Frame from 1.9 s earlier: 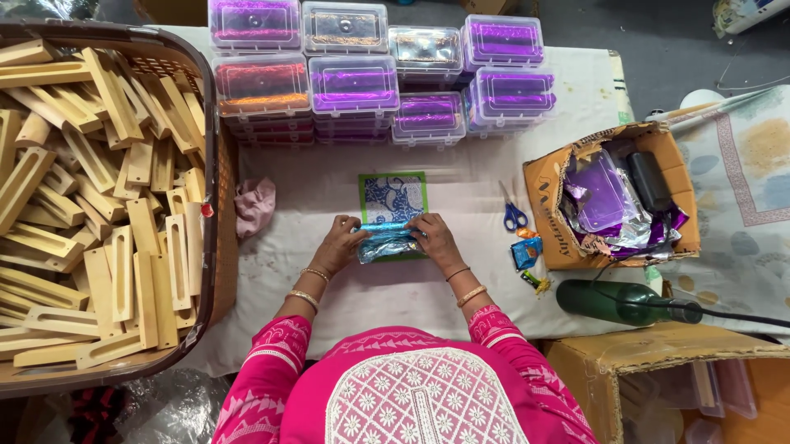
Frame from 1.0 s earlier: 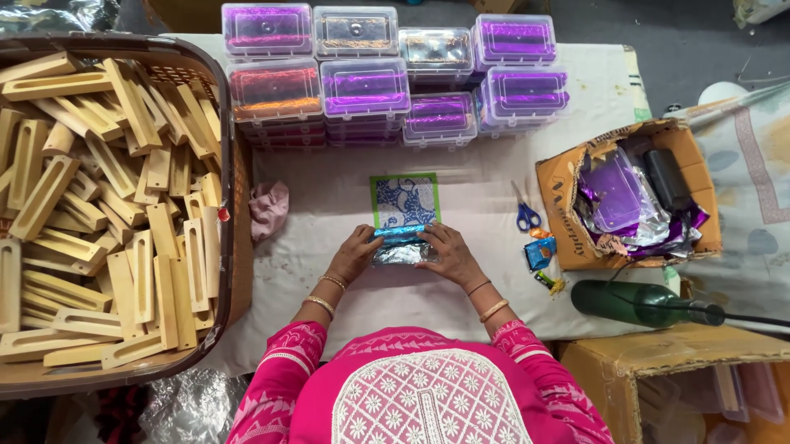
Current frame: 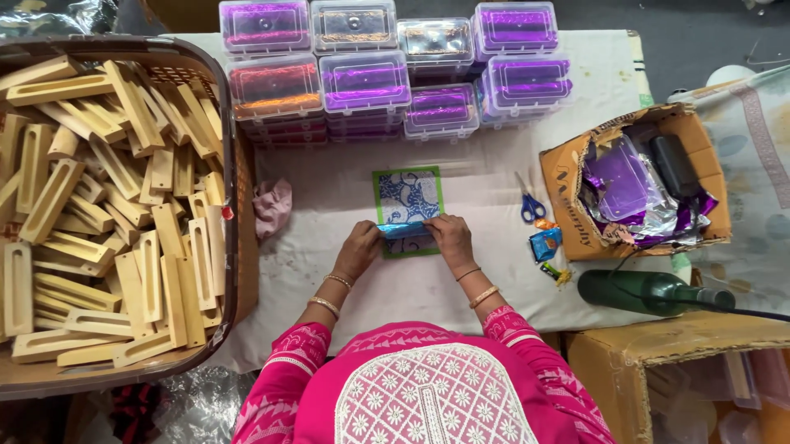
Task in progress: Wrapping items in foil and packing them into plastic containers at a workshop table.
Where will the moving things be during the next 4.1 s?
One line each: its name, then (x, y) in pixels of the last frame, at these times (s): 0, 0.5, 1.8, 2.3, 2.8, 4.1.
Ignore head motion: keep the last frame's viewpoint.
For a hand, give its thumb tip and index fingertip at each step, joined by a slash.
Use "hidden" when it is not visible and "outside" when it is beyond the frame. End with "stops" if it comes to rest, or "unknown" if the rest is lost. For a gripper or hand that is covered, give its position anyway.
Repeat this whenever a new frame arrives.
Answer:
blue foil-wrapped roll: (402, 229) (406, 226) (420, 229) (421, 223) (419, 183) (407, 182)
left hand: (380, 241)/(379, 235) (379, 227)/(375, 223) (388, 240)/(405, 225) (391, 238)/(401, 218) (393, 188)/(386, 180) (355, 280)/(345, 255)
right hand: (425, 225)/(427, 223) (427, 224)/(428, 217) (453, 214)/(452, 208) (436, 232)/(438, 212) (438, 186)/(448, 175) (457, 259)/(459, 239)

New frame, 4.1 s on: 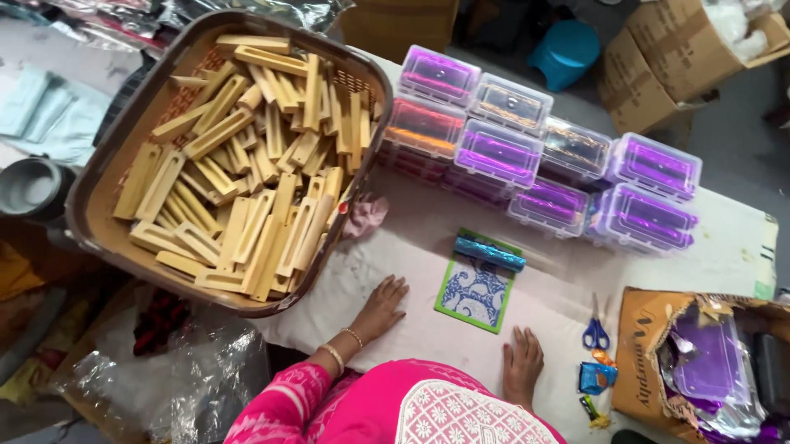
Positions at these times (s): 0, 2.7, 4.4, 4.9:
left hand: (403, 314)/(406, 287) (470, 286)/(477, 285) unknown
right hand: (504, 345)/(515, 328) (497, 380)/(509, 364) outside outside

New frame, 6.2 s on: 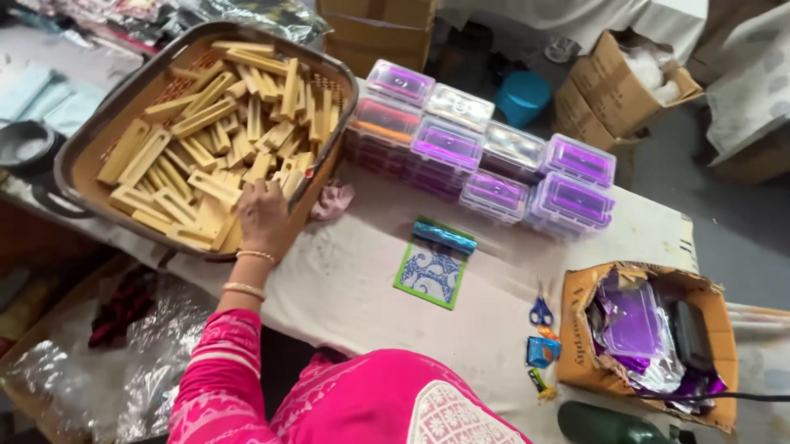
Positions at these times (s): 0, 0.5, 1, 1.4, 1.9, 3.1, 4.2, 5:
slotted wooden block: hidden hidden hidden (406, 263) (412, 254) (414, 255) (414, 255) (427, 263)
slotted wooden block: hidden hidden hidden (388, 258) (395, 248) (408, 266) hidden (445, 292)
pink cloth: (331, 201) (331, 201) (331, 201) (331, 201) (331, 203) (397, 285) (407, 301) (445, 351)
left hand: (307, 199)/(279, 196) (266, 183)/(263, 184) (284, 176)/(282, 173) (260, 188)/(260, 187) (330, 223)/(331, 196) (383, 277)/(388, 268) (392, 298)/(399, 294) (399, 256)/(410, 243)

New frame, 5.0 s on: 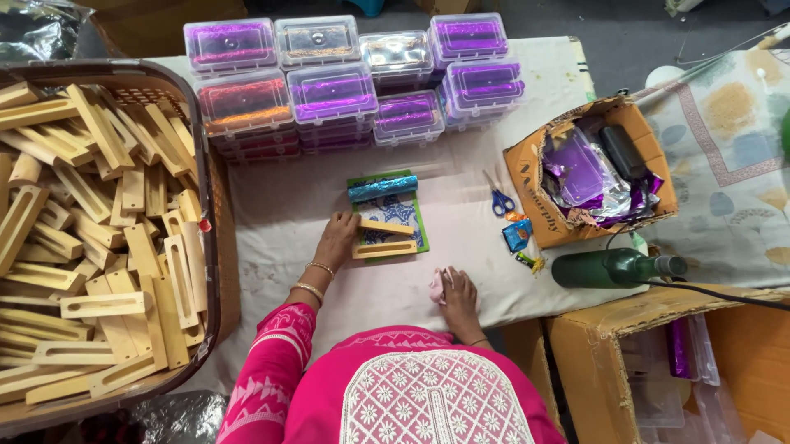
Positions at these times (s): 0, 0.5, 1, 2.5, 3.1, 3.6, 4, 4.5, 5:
slotted wooden block: (385, 227) (385, 238) (385, 250) (393, 240) (397, 242) (399, 225) (398, 222) (398, 225) (406, 227)
slotted wooden block: (385, 249) (385, 249) (385, 249) (391, 249) (392, 250) (394, 231) stops
pink cloth: (438, 287) (390, 259) (395, 266) (442, 283) stops
left hand: (354, 236)/(358, 218) (389, 248)/(390, 247) (391, 261)/(394, 261) (361, 255)/(369, 243) (361, 256)/(370, 238) (368, 244)/(369, 223) (371, 243)/(368, 222) (370, 246)/(367, 221) (360, 280)/(352, 258)
right hand: (439, 294)/(446, 268) (397, 275)/(399, 254) (398, 286)/(396, 264) (448, 268)/(459, 269) (449, 276)/(457, 268) (449, 280)/(456, 274) stops

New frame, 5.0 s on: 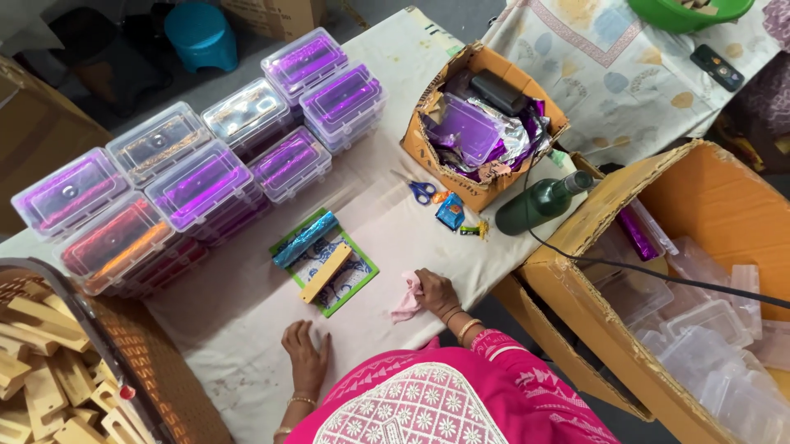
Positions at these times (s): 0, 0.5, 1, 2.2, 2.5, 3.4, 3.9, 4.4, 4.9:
pink cloth: (406, 298) (409, 300) (425, 282) (462, 198) hidden hidden hidden hidden hidden
purple and silver foil sheet: (512, 134) (512, 134) (512, 134) (512, 134) (512, 134) (503, 149) (501, 151) (500, 145) (526, 118)
left hand: (327, 335)/(308, 320) (327, 340)/(312, 326) (351, 326)/(344, 317) (445, 202)/(447, 186) (444, 163)/(443, 158) (492, 141)/(492, 141) (489, 148)/(488, 148) (513, 126)/(518, 122) (444, 119)/(451, 106)
right hand: (413, 291)/(416, 278) (413, 287)/(414, 275) (429, 281)/(430, 261) (449, 180)/(456, 180) (451, 188)/(456, 177) (445, 198)/(454, 192) (446, 196)/(454, 194) stops

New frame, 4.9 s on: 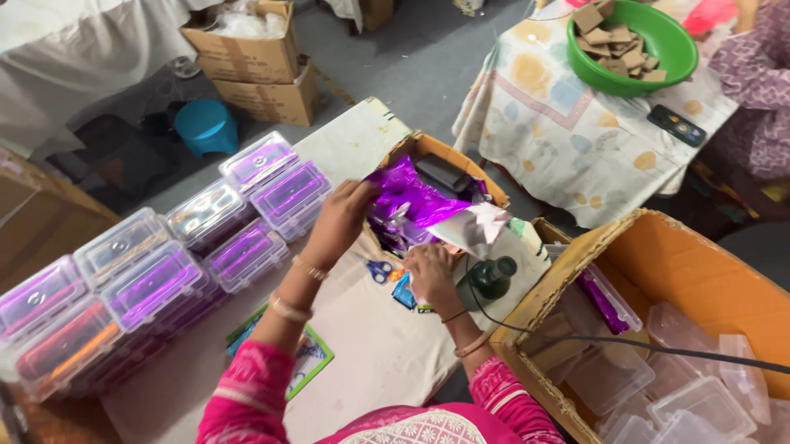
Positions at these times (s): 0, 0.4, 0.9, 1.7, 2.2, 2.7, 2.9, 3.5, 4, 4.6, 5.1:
pink cloth: hidden (415, 276) (417, 255) (408, 264) (422, 260) (422, 260) (422, 260) (422, 260) (422, 260) hidden hidden
purple and silver foil sheet: (432, 207) (321, 347) (256, 429) (225, 438) (257, 391) (285, 413) (287, 401) (297, 398) (356, 317) (394, 302) (394, 302)
left hand: (371, 204)/(375, 193) (259, 328)/(258, 318) (226, 390)/(222, 381) (210, 382)/(205, 373) (241, 365)/(238, 363) (255, 368)/(253, 360) (251, 365)/(249, 356) (291, 348)/(292, 338) (345, 290)/(337, 290) (399, 251)/(407, 221) (397, 256)/(404, 228)
right hand: (409, 263)/(414, 259) (418, 261)/(419, 250) (430, 248)/(422, 239) (409, 252)/(423, 238) (281, 383)/(279, 353) (308, 371)/(305, 362) (323, 374)/(320, 366) (408, 250)/(416, 238) (418, 226)/(440, 212) (417, 241)/(430, 221) (412, 244)/(421, 222)

